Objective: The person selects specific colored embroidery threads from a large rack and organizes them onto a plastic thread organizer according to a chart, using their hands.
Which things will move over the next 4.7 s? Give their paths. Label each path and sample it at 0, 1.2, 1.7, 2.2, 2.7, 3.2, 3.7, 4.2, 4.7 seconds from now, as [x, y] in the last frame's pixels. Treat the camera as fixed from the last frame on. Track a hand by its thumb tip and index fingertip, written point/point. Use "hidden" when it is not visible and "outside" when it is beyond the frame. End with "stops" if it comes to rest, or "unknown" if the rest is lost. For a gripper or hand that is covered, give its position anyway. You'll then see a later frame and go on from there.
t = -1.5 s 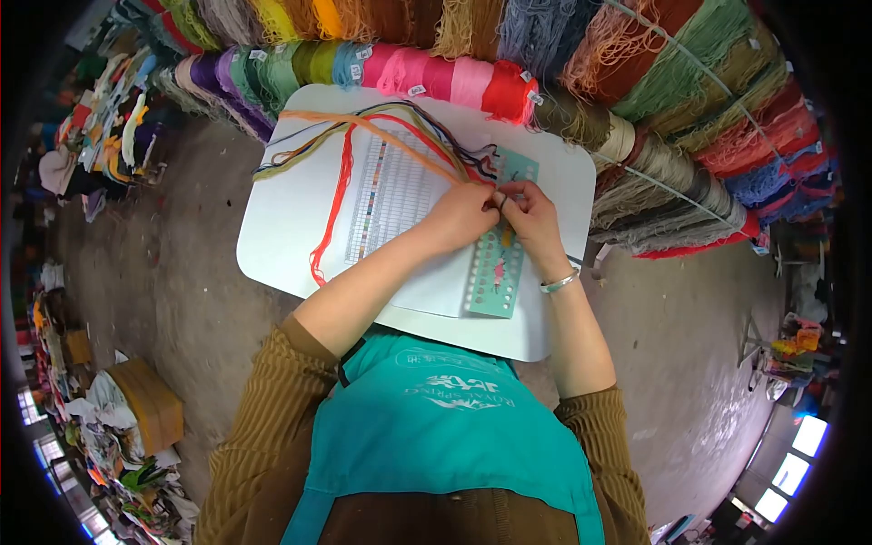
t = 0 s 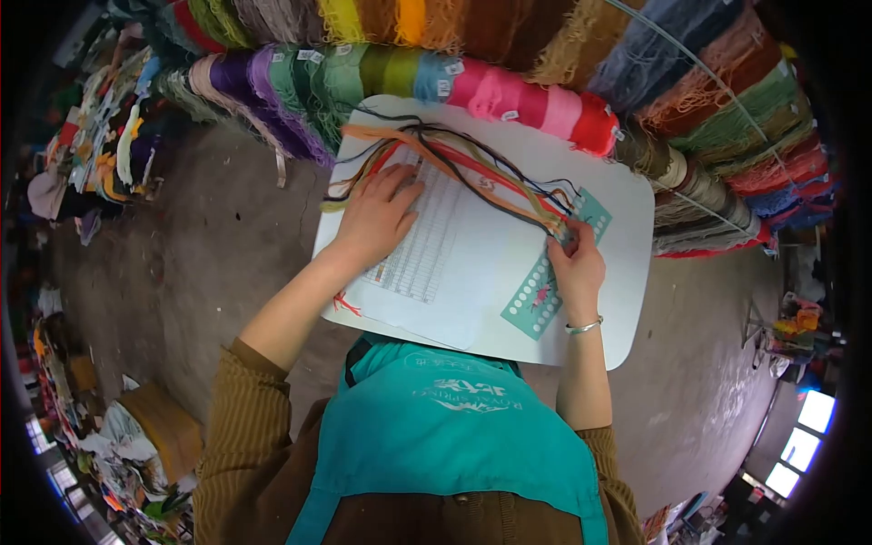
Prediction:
teal plastic thread organizer: [557, 264] [493, 270] [483, 273] [462, 276] [465, 275] [468, 273] [471, 275] stops
left hand: [411, 215]/[419, 184] [386, 200]/[401, 182] [370, 202]/[383, 190] [153, 44]/[159, 39] [118, 16]/[120, 14] stops
right hand: [553, 242]/[570, 226] [501, 241]/[522, 230] [492, 244]/[517, 233] [475, 247]/[499, 242] [476, 248]/[498, 241] [478, 249]/[500, 241] [481, 249]/[504, 245] stops

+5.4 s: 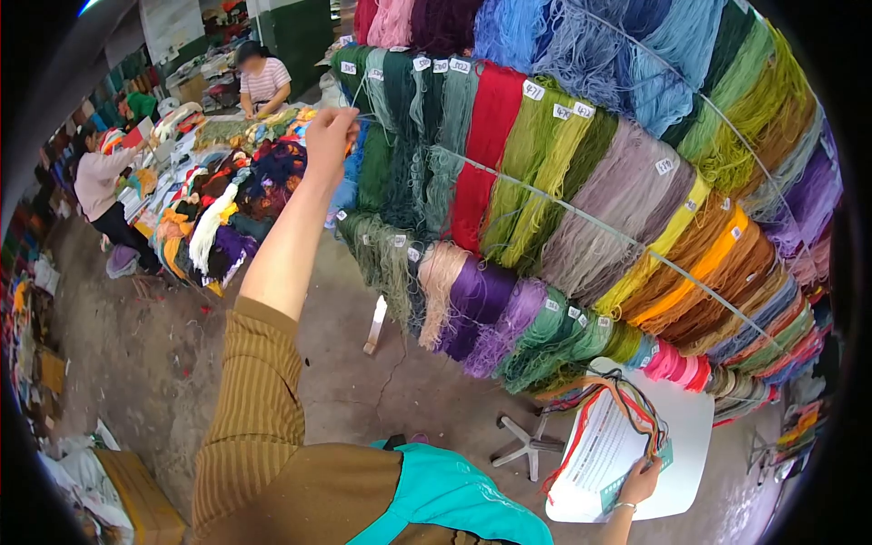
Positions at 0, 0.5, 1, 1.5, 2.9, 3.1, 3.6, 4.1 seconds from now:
teal plastic thread organizer: [636, 476] [636, 476] [635, 479] [675, 484] [650, 480] [648, 479] [646, 480] [639, 479]
pale green thread bundle: [361, 89] [342, 129] [508, 352] [621, 519] [639, 464] [638, 462] [641, 461] [634, 459]
left hand: [350, 112]/[354, 114] [322, 188]/[327, 186] [320, 453]/[315, 456] [613, 530]/[615, 527] [642, 467]/[639, 470] [640, 462]/[636, 465] [649, 467]/[641, 475] [649, 451]/[639, 455]
right hand: [644, 462]/[654, 458] [644, 462]/[655, 457] [647, 462]/[656, 457] [612, 535]/[622, 494] [648, 472]/[647, 470] [644, 473]/[645, 471] [647, 466]/[645, 466] [642, 470]/[647, 464]

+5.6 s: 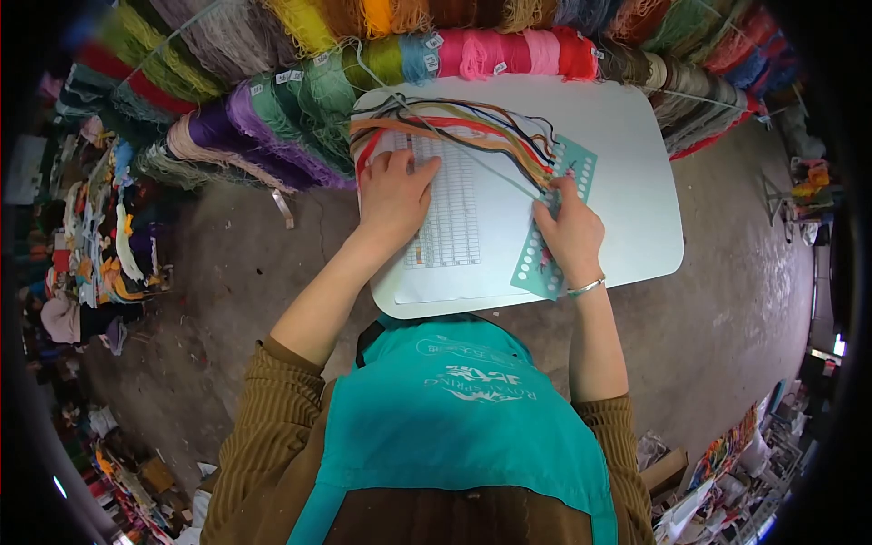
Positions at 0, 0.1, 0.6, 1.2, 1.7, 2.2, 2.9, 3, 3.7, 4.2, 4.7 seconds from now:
red thread bundle: hidden hidden hidden [578, 57] [580, 58] [584, 66] [584, 68] [584, 70] [686, 321] [667, 293] [615, 230]
left hand: [423, 188]/[437, 163] [426, 189]/[442, 164] [433, 192]/[448, 163] [430, 192]/[445, 160] [428, 195]/[446, 161] [431, 197]/[450, 160] [466, 168]/[479, 137] [513, 132]/[523, 96] [574, 73]/[577, 31] [580, 150]/[590, 128] [588, 251]/[594, 230]
right hand: [542, 206]/[555, 189] [544, 205]/[558, 188] [560, 173]/[563, 171] [581, 72]/[585, 73] [587, 69]/[584, 70] [586, 74]/[580, 74] [589, 75]/[583, 74] [585, 78]/[578, 79] [715, 387]/[715, 386] [702, 278]/[701, 285] [607, 228]/[597, 223]

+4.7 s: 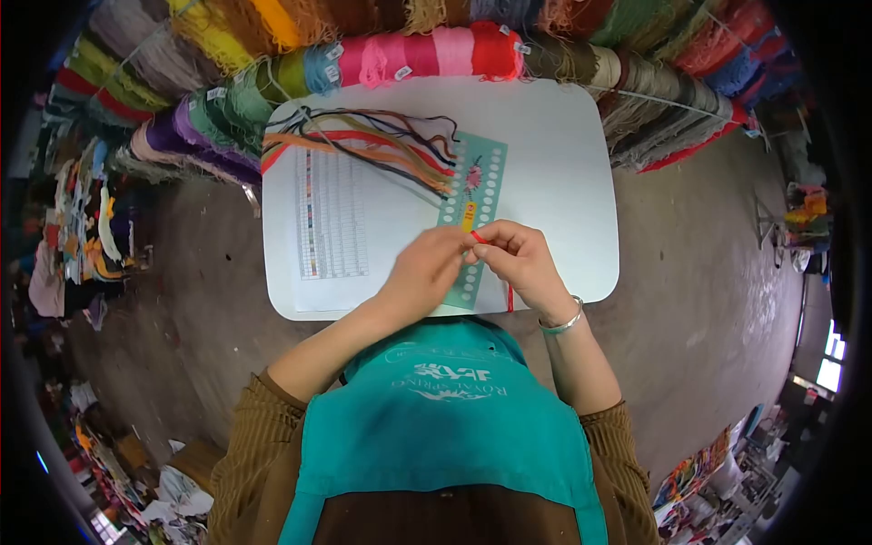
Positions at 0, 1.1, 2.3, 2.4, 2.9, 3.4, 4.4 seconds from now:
teal plastic thread organizer: [470, 215] [463, 221] [460, 223] [459, 223] [459, 226] [458, 225] [511, 205]
printed paper color chart: [338, 218] [338, 218] [338, 218] [338, 218] [338, 218] [338, 218] [365, 238]
red thread bundle: [490, 252] [475, 225] [465, 213] [464, 218] [409, 212] [334, 156] [374, 163]
left hand: [465, 273]/[475, 250] [426, 227]/[432, 216] [437, 218]/[445, 232] [446, 221]/[452, 233] [362, 199]/[347, 213] [220, 110]/[229, 99] [328, 233]/[333, 206]
right hand: [480, 249]/[471, 243] [457, 221]/[462, 222] [445, 212]/[454, 210] [448, 212]/[453, 209] [441, 224]/[455, 206] [433, 238]/[449, 209] [491, 205]/[505, 185]

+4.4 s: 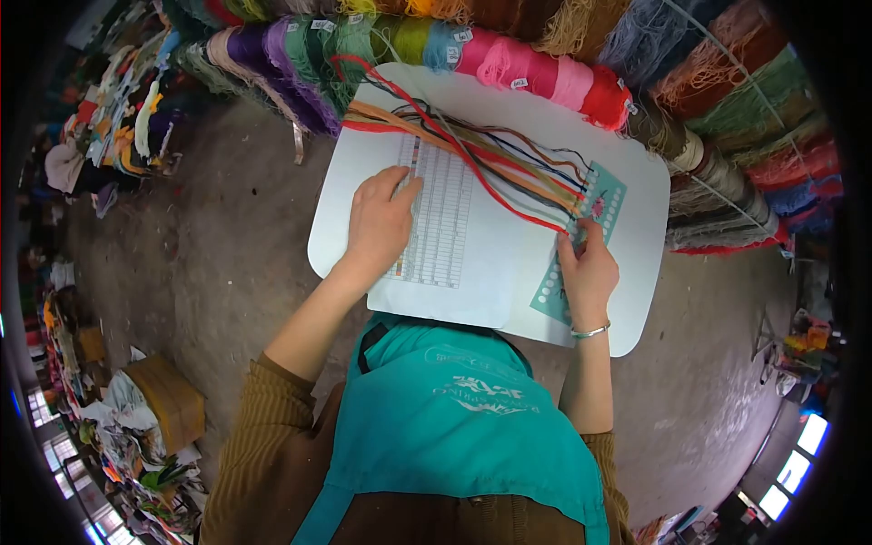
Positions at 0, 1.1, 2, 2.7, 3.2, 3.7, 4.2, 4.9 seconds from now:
teal plastic thread organizer: [579, 245] [607, 235] [685, 294] stops
printed paper color chart: [436, 225] [460, 246] [546, 275] [529, 238] stops
gray thread bundle: hidden hidden [731, 225] [736, 233] [740, 229] [627, 305] [666, 282] [737, 229]
left hand: [401, 207]/[418, 182] [427, 225]/[449, 194] [557, 222]/[562, 190] [736, 221]/[743, 211] [747, 219]/[768, 209] stops
right hand: [564, 239]/[580, 226] [586, 235]/[597, 221] [739, 219]/[738, 218] [747, 230]/[744, 229] [745, 231]/[742, 231] [613, 394]/[609, 396] [661, 327]/[659, 323] [741, 228]/[740, 227]

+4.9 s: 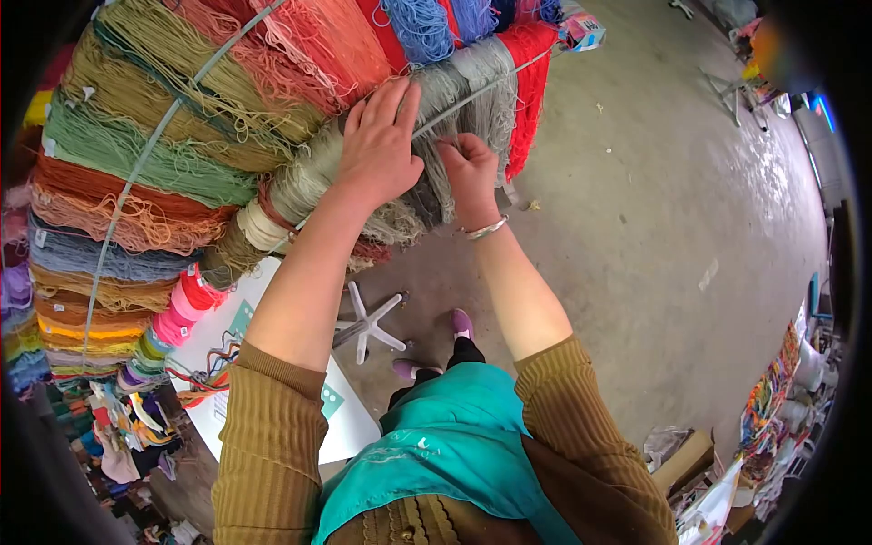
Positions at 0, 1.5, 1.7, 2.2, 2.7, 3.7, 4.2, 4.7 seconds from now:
gray thread bundle: [444, 147] [569, 373] [534, 415] [378, 407] [267, 413] [213, 383] [204, 357] [244, 370]
left hand: [409, 149]/[413, 84] [422, 181]/[437, 130] [434, 324]/[459, 291] [357, 426]/[357, 417] [254, 426]/[264, 422] [194, 394]/[211, 380] [193, 386]/[203, 372] [298, 357]/[316, 359]
right hand: [440, 144]/[439, 143] [578, 403]/[580, 405] [498, 353]/[502, 350] [381, 432]/[375, 395] [271, 434]/[248, 402] [213, 392]/[190, 372] [212, 362]/[216, 351] unknown

